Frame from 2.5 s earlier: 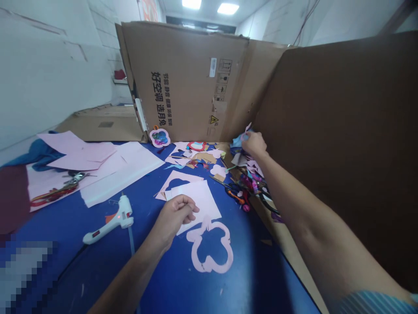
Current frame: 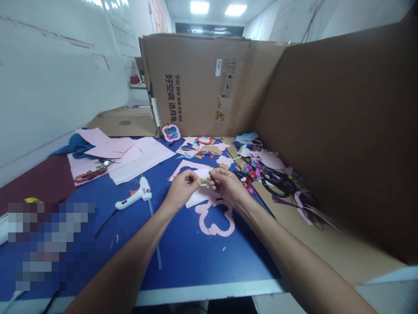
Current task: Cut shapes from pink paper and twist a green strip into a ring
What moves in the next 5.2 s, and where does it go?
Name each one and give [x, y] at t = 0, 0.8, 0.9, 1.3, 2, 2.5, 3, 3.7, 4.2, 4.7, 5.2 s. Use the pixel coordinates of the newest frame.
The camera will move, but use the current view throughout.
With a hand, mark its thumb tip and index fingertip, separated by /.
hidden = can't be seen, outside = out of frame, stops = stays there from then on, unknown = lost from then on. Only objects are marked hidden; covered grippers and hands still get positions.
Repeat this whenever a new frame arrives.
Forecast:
light green strip: [204, 182] [202, 180] [203, 183] [205, 181] [207, 178] [206, 177] [202, 178] [209, 179] [211, 181] [199, 172] [196, 172]
left hand: [202, 181]/[198, 182] [200, 176]/[194, 177] [203, 179]/[198, 180] [205, 184]/[203, 185] [205, 185]/[203, 186] [205, 183]/[202, 184] [202, 178]/[199, 180] [209, 187]/[205, 187] [210, 187]/[207, 188] [200, 178]/[196, 178] [200, 175]/[196, 177]
right hand: [209, 173]/[213, 175] [211, 171]/[214, 171] [213, 169]/[216, 170] [214, 167]/[217, 170] [216, 168]/[220, 171] [214, 166]/[217, 169] [207, 172]/[209, 176] [211, 171]/[215, 174] [217, 168]/[219, 171] [199, 185]/[201, 186] [210, 174]/[213, 179]

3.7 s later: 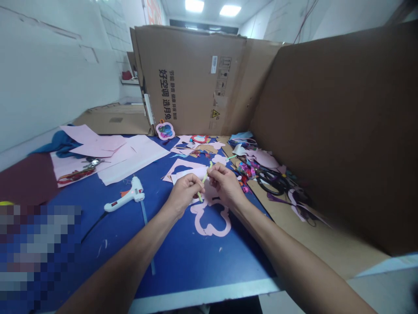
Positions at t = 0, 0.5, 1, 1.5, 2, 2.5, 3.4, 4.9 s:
light green strip: [204, 179] [207, 180] [194, 171] [191, 171] [188, 172] [189, 171] [188, 172] [189, 178]
left hand: [205, 187]/[201, 187] [206, 187]/[202, 188] [195, 177]/[191, 178] [195, 174]/[191, 176] [192, 172]/[188, 175] [193, 173]/[189, 176] [195, 174]/[193, 176] [189, 170]/[185, 173]
right hand: [207, 171]/[211, 173] [212, 167]/[215, 170] [195, 185]/[196, 186] [206, 173]/[209, 178] [202, 181]/[200, 182] [195, 184]/[197, 189] [197, 185]/[199, 191] [199, 178]/[200, 183]

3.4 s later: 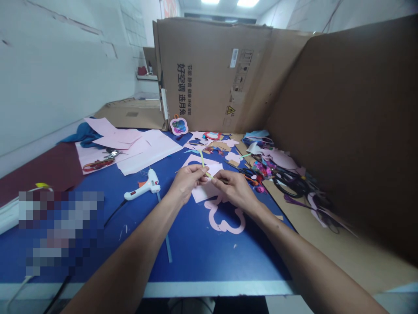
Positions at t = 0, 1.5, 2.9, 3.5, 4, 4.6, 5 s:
light green strip: [204, 167] [205, 172] [227, 160] [211, 171] [209, 175] stops
left hand: [211, 169]/[209, 171] [205, 164]/[201, 167] [222, 176]/[219, 179] [212, 165]/[209, 168] [208, 169]/[206, 172] [212, 168]/[208, 171] [210, 171]/[206, 174]
right hand: [213, 180]/[214, 186] [215, 173]/[215, 179] [222, 165]/[222, 174] [210, 181]/[212, 188] [211, 185]/[215, 194] stops

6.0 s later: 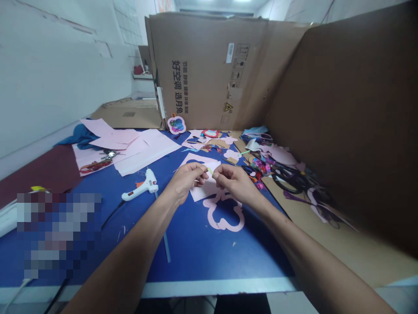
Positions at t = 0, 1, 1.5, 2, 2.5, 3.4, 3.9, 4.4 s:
light green strip: [210, 174] [209, 175] [209, 175] [208, 171] stops

